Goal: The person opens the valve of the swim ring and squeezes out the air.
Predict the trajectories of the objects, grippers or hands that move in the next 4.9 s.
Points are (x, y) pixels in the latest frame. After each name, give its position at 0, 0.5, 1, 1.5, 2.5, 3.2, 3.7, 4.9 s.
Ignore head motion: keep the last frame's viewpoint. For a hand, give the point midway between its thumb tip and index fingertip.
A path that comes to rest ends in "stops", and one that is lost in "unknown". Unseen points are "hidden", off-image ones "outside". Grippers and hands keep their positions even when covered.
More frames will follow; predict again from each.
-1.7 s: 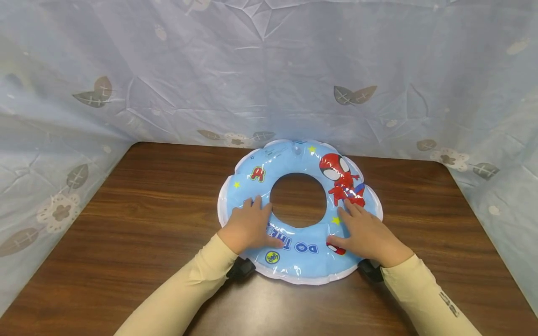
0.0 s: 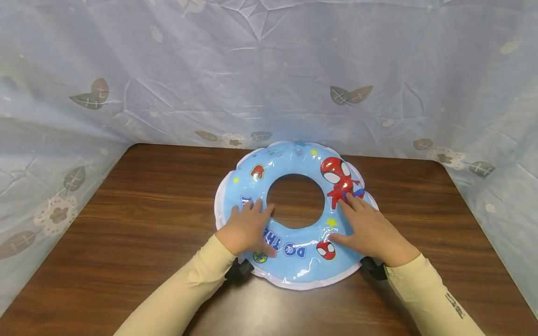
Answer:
right hand: (333, 220) (330, 224) (328, 228) (329, 225) (327, 223) (322, 230) (322, 231) (324, 224)

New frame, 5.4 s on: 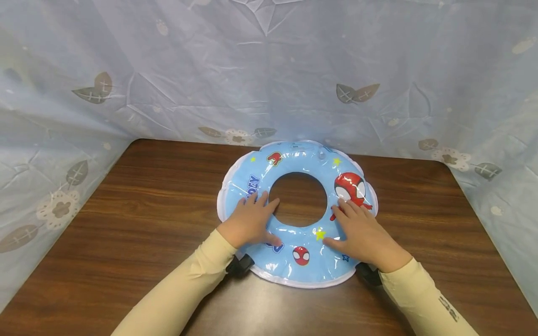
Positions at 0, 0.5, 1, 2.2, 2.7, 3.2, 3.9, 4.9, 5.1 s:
right hand: (326, 224) (326, 228) (332, 233) (324, 246) (332, 225) (330, 228) (328, 235) (334, 234) (333, 234)

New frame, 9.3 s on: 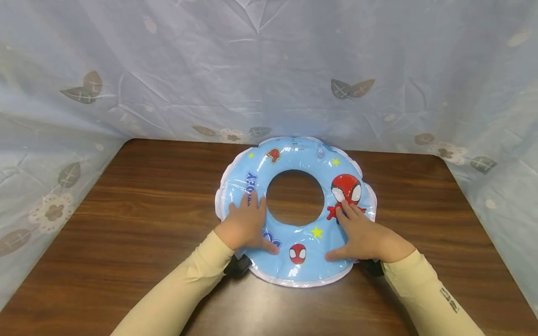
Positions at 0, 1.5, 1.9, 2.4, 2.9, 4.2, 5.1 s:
left hand: (270, 222) (273, 224) (270, 225) (263, 223) (273, 220) (278, 222) (281, 226)
right hand: (329, 233) (325, 230) (327, 229) (333, 221) (330, 227) (327, 229) (325, 231)

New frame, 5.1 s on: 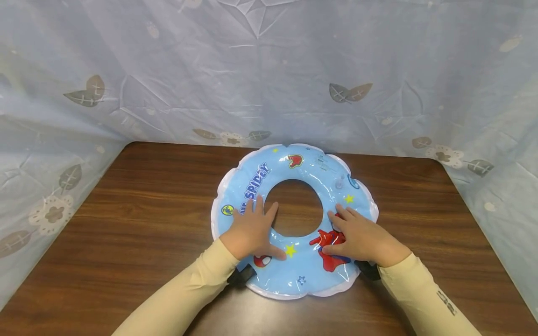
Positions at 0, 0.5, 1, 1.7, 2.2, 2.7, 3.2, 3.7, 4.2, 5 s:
left hand: (280, 228) (281, 225) (277, 228) (281, 230) (280, 234) (278, 231) (276, 226) (276, 221) (269, 226) (266, 221)
right hand: (323, 233) (327, 226) (325, 229) (323, 235) (322, 240) (334, 220) (332, 224) (329, 227) (327, 232) (323, 228)

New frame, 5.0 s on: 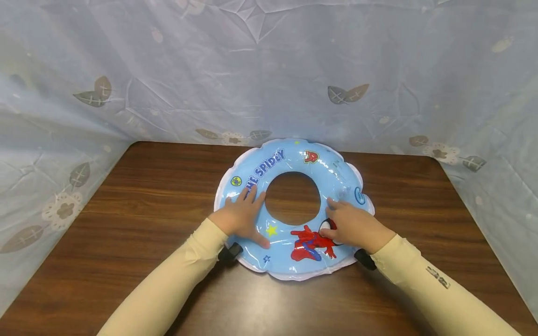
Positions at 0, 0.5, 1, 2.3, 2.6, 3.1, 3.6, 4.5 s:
blue Spider-Man swim ring: (294, 209) (293, 213) (293, 212) (291, 220) (290, 221) (298, 228) (300, 236) (301, 239)
left hand: (267, 217) (265, 215) (269, 220) (265, 219) (269, 226) (281, 234) (286, 237) (293, 200)
right hand: (322, 224) (318, 226) (316, 230) (321, 226) (325, 222) (327, 231) (330, 234) (331, 210)

